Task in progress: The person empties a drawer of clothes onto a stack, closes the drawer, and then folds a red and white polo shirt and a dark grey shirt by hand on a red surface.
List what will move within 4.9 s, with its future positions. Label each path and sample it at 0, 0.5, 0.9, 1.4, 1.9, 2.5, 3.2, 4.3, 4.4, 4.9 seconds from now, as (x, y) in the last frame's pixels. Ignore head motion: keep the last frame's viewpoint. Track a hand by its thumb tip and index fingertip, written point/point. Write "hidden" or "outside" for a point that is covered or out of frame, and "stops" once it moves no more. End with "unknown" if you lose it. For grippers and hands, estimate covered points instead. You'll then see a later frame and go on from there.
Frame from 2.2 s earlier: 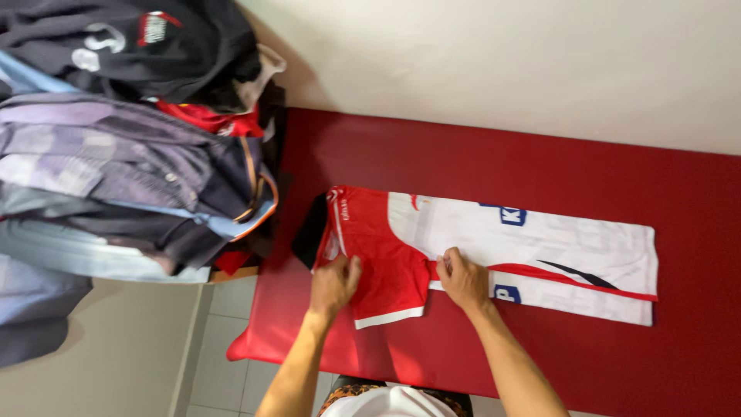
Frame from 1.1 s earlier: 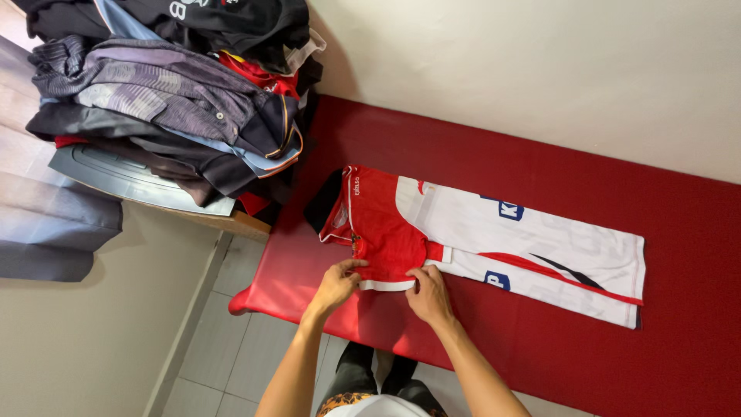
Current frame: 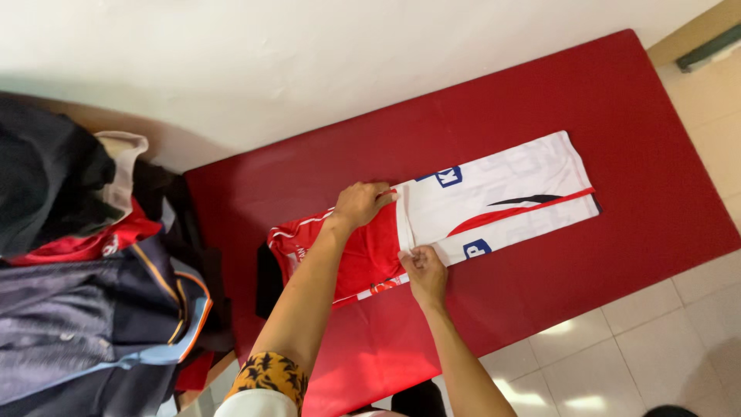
red and white polo shirt: (431, 228) (429, 229) (429, 224) (439, 225) (434, 229) (432, 228) (434, 229) (502, 199) (511, 191) (521, 206)
left hand: (396, 195)/(386, 196) (363, 213)/(344, 203) (302, 226)/(309, 215) (368, 269)/(374, 250) (321, 254)/(322, 235) (349, 257)/(352, 232) (474, 178)/(473, 165) (613, 114)/(609, 112) (632, 104)/(621, 107) (595, 119)/(585, 121)
right hand: (402, 254)/(411, 254) (424, 252)/(428, 247) (415, 248)/(428, 243) (394, 212)/(405, 207) (373, 232)/(381, 210) (355, 250)/(366, 213) (575, 193)/(608, 182) (625, 171)/(628, 167) (643, 165)/(649, 164) (605, 186)/(611, 177)

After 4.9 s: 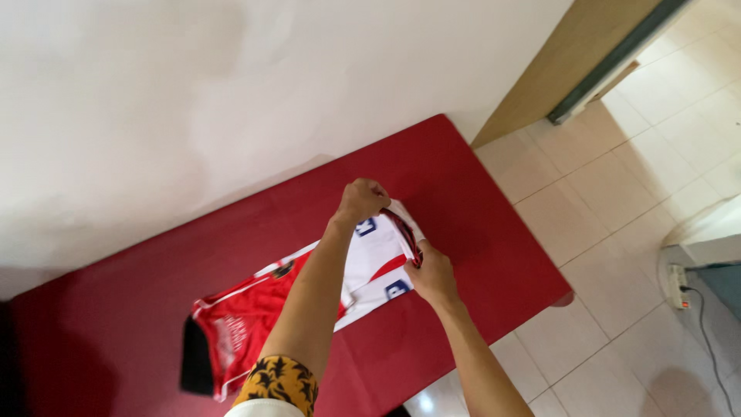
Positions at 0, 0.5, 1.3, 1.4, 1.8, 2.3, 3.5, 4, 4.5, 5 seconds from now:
red and white polo shirt: (330, 295) (288, 304) (278, 317) (277, 314) (287, 319) (281, 316) (309, 293) (300, 294) (291, 299) (301, 292)
left hand: (388, 198)/(384, 200) (239, 275)/(246, 265) (232, 329)/(233, 316) (250, 338)/(245, 312) (257, 334)/(238, 306) (258, 335)/(217, 316) (369, 217)/(361, 225) (271, 270)/(267, 270) (257, 307)/(255, 292) (283, 261)/(276, 235)
right hand: (409, 260)/(417, 249) (252, 348)/(257, 325) (254, 356)/(251, 339) (273, 337)/(270, 314) (312, 300)/(323, 269) (314, 289)/(312, 256) (384, 275)/(385, 265) (301, 325)/(297, 292) (280, 334)/(276, 312) (324, 292)/(339, 258)

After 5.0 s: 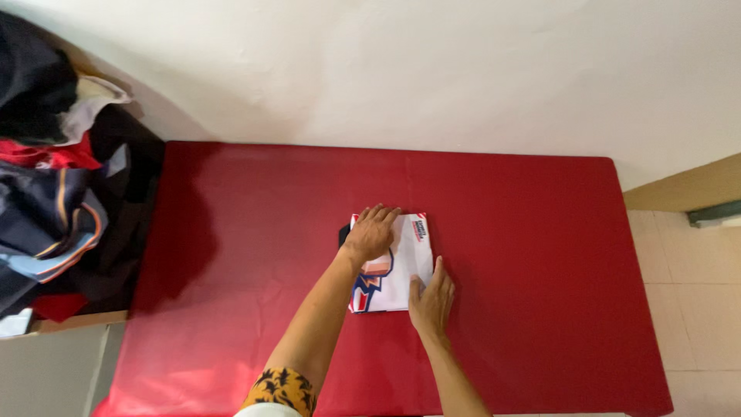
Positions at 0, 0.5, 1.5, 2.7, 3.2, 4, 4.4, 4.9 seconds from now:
red and white polo shirt: (391, 264) (388, 261) (393, 275) (388, 280) (389, 277) (387, 273) (387, 275) (440, 278)
left hand: (389, 229)/(396, 204) (392, 232)/(399, 216) (344, 314)/(358, 297) (370, 239)/(373, 235) (367, 236)/(362, 224) (338, 240)/(329, 244) (363, 270)/(350, 274) (410, 273)/(395, 246)
right hand: (413, 275)/(442, 254) (415, 275)/(420, 269) (420, 326)/(410, 308) (422, 230)/(420, 237) (414, 247)/(419, 233) (429, 253)/(434, 243) (406, 278)/(414, 272) (462, 281)/(461, 254)

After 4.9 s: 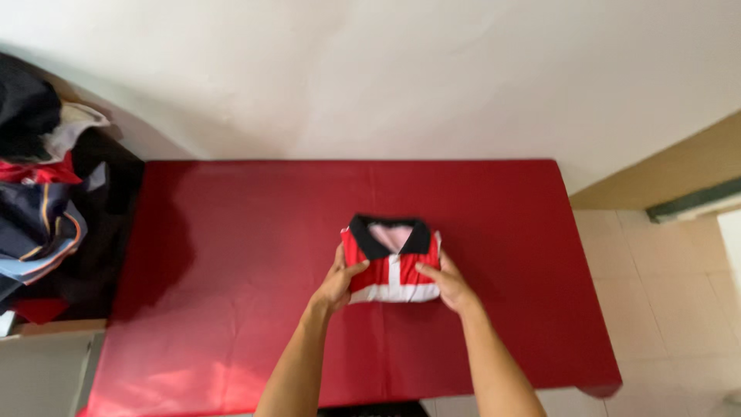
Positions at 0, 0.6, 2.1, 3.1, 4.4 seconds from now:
red and white polo shirt: (391, 261) (527, 208) (561, 173) stops
dark grey striped shirt: (30, 220) (30, 220) (30, 220) (30, 220) (92, 161)
left hand: (366, 259)/(355, 237) (499, 214)/(482, 186) (464, 178)/(447, 167) outside outside
right hand: (418, 265)/(419, 241) (548, 216)/(550, 196) (534, 170)/(541, 152) outside (151, 124)/(153, 100)

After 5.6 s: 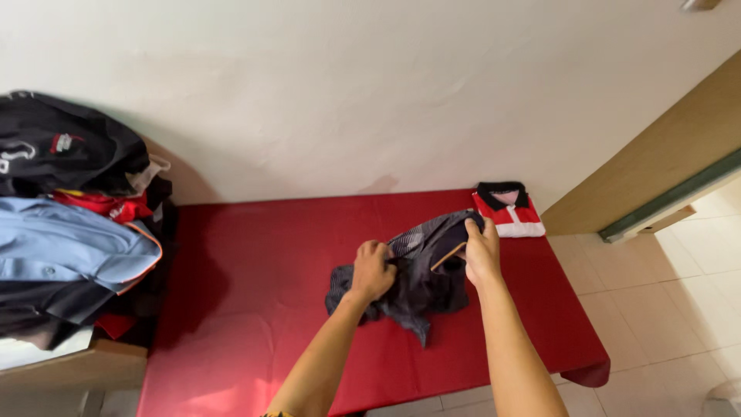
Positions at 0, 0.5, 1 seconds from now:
left hand: (389, 264)/(388, 251) (397, 238)/(393, 237) (387, 245)/(383, 236)
right hand: (469, 219)/(469, 216) (472, 197)/(478, 191) (420, 273)/(416, 266)

